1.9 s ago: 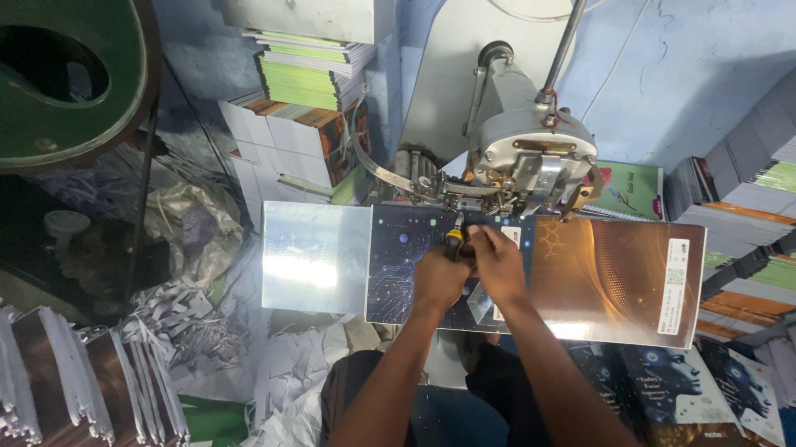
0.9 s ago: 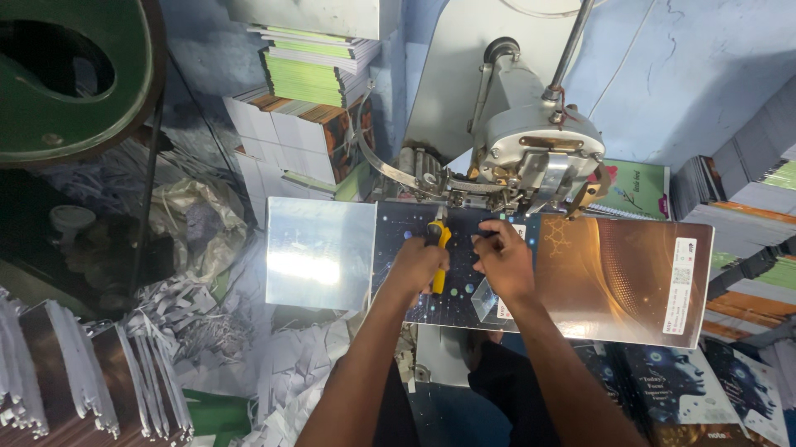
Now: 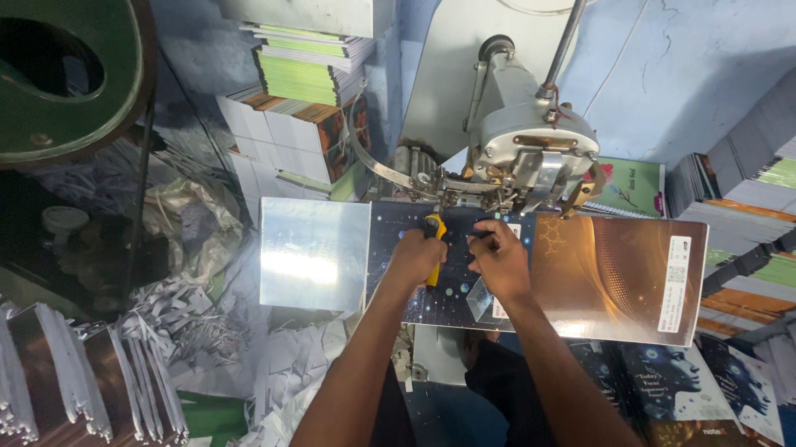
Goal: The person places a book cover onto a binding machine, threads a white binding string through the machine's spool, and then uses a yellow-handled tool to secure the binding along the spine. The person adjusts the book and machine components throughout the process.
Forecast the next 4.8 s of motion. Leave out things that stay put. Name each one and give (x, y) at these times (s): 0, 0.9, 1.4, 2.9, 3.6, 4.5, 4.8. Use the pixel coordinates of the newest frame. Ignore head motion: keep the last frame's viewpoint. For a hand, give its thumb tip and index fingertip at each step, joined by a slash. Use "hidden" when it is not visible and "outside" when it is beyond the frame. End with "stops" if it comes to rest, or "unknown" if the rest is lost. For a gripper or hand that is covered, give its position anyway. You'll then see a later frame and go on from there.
left hand: (443, 250)/(438, 248) (446, 254)/(450, 250) (447, 256)/(450, 249) (450, 259)/(450, 252) (450, 260)/(452, 253) (457, 257)/(459, 247) (458, 258)/(463, 248)
right hand: (470, 240)/(476, 228) (451, 226)/(469, 239) (450, 217)/(472, 244) (456, 212)/(474, 242) (451, 213)/(472, 241) (463, 212)/(474, 238) (458, 213)/(475, 240)

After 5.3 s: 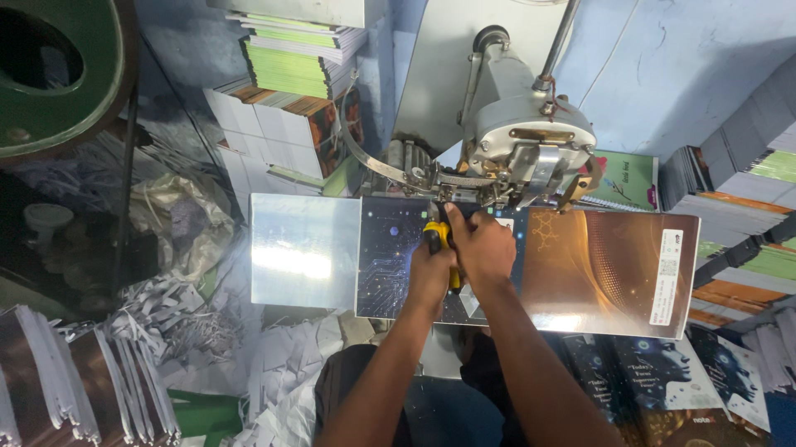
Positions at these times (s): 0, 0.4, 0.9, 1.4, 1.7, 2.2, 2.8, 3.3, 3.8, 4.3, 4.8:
left hand: (455, 256)/(459, 244) (453, 254)/(456, 244) (450, 248)/(450, 240) (450, 258)/(453, 247) (443, 254)/(444, 255) (437, 248)/(433, 246) (433, 241)/(434, 244) (449, 245)/(454, 238) (452, 242)/(456, 233) (442, 242)/(437, 236) (449, 242)/(451, 233)
right hand: (448, 208)/(468, 236) (450, 206)/(469, 235) (466, 199)/(474, 228) (447, 210)/(468, 234) stops

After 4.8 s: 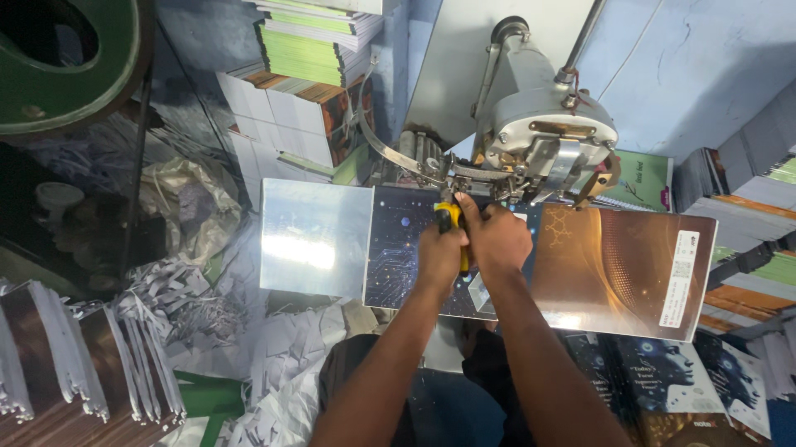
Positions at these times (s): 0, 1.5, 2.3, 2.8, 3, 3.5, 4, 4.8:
yellow-and-black-handled pliers: (448, 217) (436, 222) (450, 281) (441, 247) (435, 234) (426, 215) (426, 209) hidden
left hand: (462, 235)/(463, 226) (452, 234)/(448, 227) (452, 300)/(447, 284) (451, 268)/(456, 263) (444, 259)/(451, 260) (432, 238)/(438, 240) (431, 225)/(426, 227) (445, 228)/(433, 228)
right hand: (457, 198)/(481, 229) (452, 207)/(479, 230) (473, 214)/(476, 227) (460, 217)/(459, 228) (433, 235)/(437, 230) (424, 215)/(425, 212) (426, 206)/(422, 209) (435, 204)/(428, 213)

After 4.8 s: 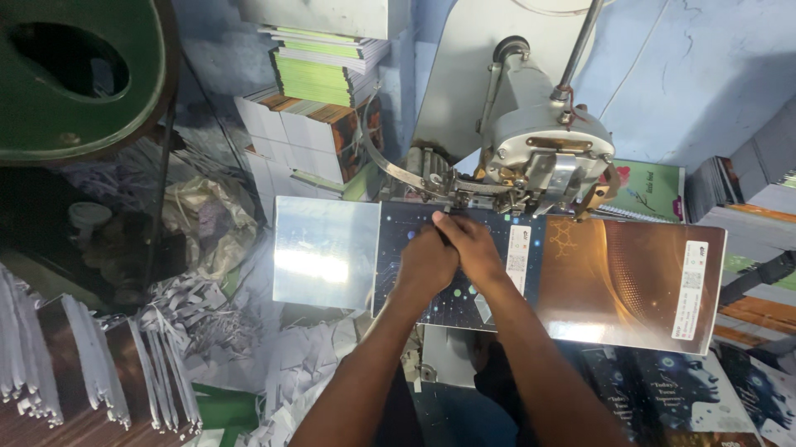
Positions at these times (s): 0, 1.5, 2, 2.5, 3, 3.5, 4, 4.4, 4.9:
yellow-and-black-handled pliers: hidden (443, 223) (444, 221) (451, 220) (460, 216) (449, 223) (457, 222) (457, 222) (449, 221)
left hand: (451, 240)/(439, 240) (447, 239)/(434, 232) (448, 238)/(437, 229) (452, 239)/(440, 230) (458, 231)/(443, 227) (457, 240)/(435, 238) (462, 233)/(447, 226) (464, 239)/(446, 229) (457, 236)/(439, 230)
right hand: (440, 217)/(434, 225) (436, 221)/(436, 217) (438, 220)/(444, 208) (445, 219)/(452, 205) (454, 216)/(456, 215) (446, 221)/(447, 219) (455, 219)/(453, 214) (455, 219)/(450, 215) (445, 219)/(438, 218)

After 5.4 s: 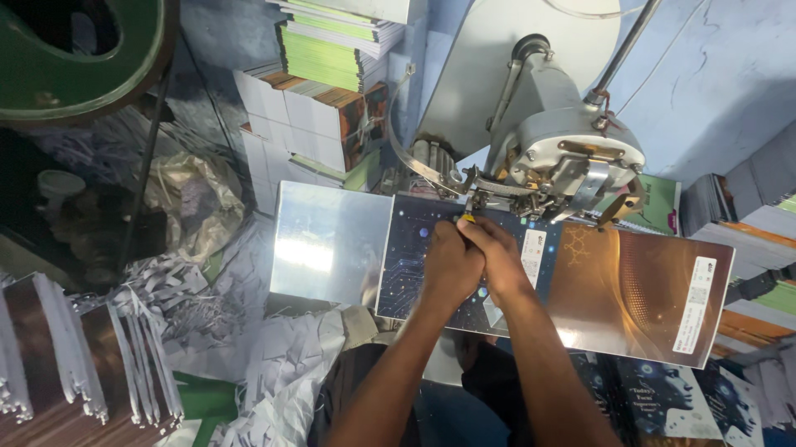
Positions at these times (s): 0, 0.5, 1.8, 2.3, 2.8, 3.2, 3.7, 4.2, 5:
yellow-and-black-handled pliers: (468, 225) (485, 249) (487, 230) (490, 234) (487, 230) (483, 224) (483, 228) stops
left hand: (477, 237)/(457, 235) (504, 271)/(502, 276) (501, 248)/(482, 242) (499, 255)/(483, 244) (498, 251)/(488, 246) (495, 239)/(485, 239) (490, 248)/(472, 233) stops
right hand: (465, 223)/(458, 220) (483, 248)/(476, 243) (494, 230)/(479, 229) (494, 233)/(483, 230) (491, 229)/(479, 227) (487, 223)/(477, 233) (485, 220)/(476, 224) (490, 222)/(479, 219) (492, 222)/(482, 220)

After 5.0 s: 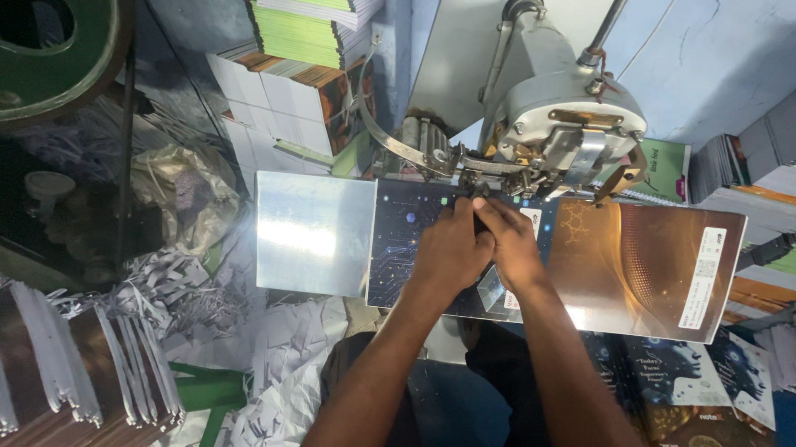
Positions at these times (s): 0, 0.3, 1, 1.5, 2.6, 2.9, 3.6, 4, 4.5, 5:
left hand: (484, 233)/(467, 213) (488, 231)/(470, 211) (487, 233)/(470, 213) (485, 235)/(470, 217) (494, 234)/(478, 214) (493, 230)/(472, 212) (491, 230)/(473, 211) (501, 233)/(483, 215) (502, 231)/(482, 217) (492, 232)/(474, 217)

